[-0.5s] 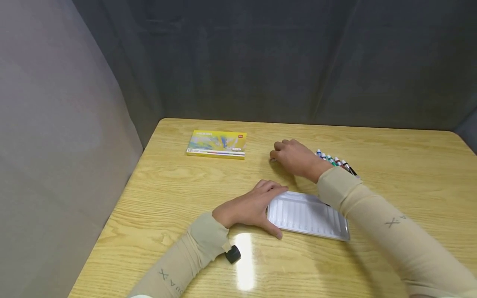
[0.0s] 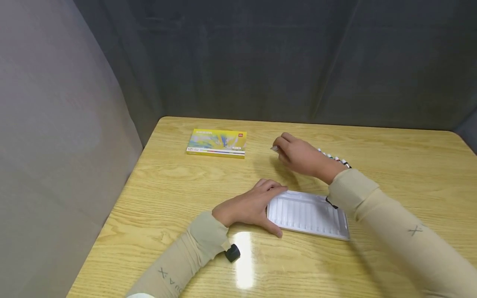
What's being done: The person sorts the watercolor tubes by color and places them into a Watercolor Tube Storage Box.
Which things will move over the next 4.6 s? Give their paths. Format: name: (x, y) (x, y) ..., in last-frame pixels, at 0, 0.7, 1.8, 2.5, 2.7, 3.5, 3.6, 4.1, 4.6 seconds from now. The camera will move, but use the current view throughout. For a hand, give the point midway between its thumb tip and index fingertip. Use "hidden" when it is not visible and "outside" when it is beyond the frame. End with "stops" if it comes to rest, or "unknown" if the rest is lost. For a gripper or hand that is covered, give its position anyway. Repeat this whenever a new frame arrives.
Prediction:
white watercolor tube: (277, 150) (287, 168) (279, 198) (275, 200) stops
right hand: (282, 151) (293, 161) (286, 190) (282, 195) stops

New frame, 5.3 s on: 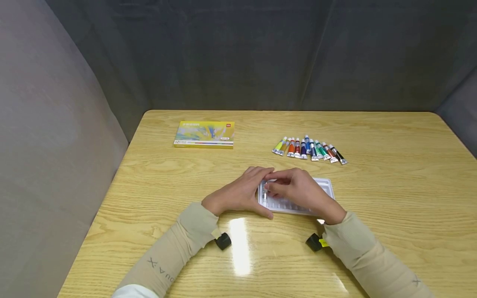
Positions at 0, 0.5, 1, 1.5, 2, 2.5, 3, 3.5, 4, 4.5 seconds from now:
lemon yellow watercolor tube: (279, 145) (279, 145) (279, 145) (279, 145) (276, 149) (275, 147) (275, 146) (275, 146) (275, 146) (279, 161)
right hand: (271, 182) (275, 182) (289, 162) (284, 146) (282, 146) (279, 148) (278, 147) (279, 143) (279, 145) (283, 153)

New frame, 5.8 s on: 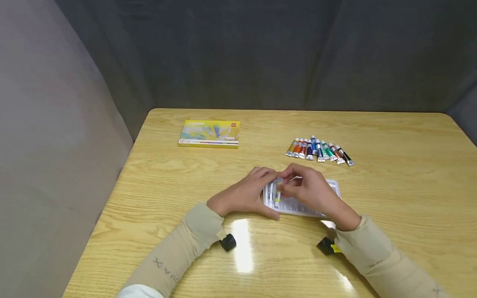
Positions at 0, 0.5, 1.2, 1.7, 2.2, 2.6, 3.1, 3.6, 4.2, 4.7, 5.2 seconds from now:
right hand: (286, 183) (284, 185) (283, 186) (283, 186) (283, 186) (283, 186) (283, 183) (291, 171) (298, 147) (295, 152) (291, 150)

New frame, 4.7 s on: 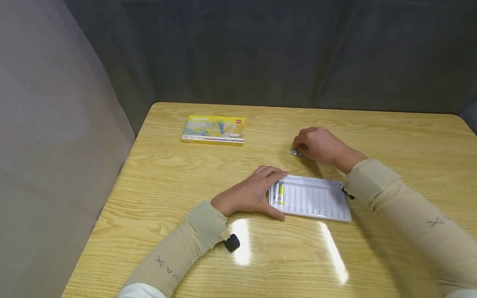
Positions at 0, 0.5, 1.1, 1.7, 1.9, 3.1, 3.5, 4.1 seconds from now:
ochre watercolor tube: (296, 150) (294, 148) (293, 143) (299, 158) (298, 162) (290, 193) stops
right hand: (302, 151) (298, 150) (299, 145) (302, 160) (302, 163) (296, 184) (294, 188) (294, 188)

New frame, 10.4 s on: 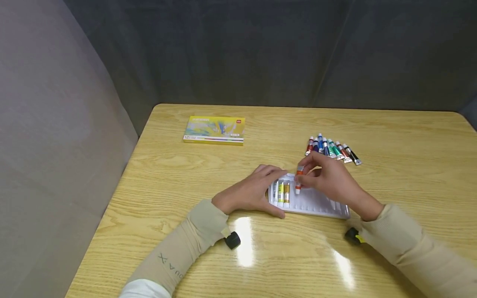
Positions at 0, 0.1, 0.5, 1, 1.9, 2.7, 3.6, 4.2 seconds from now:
orange-red watercolor tube: (299, 180) (297, 181) (294, 191) stops
right hand: (304, 173) (303, 174) (299, 184) (297, 188) (301, 175) (311, 163) (313, 147) (311, 148)

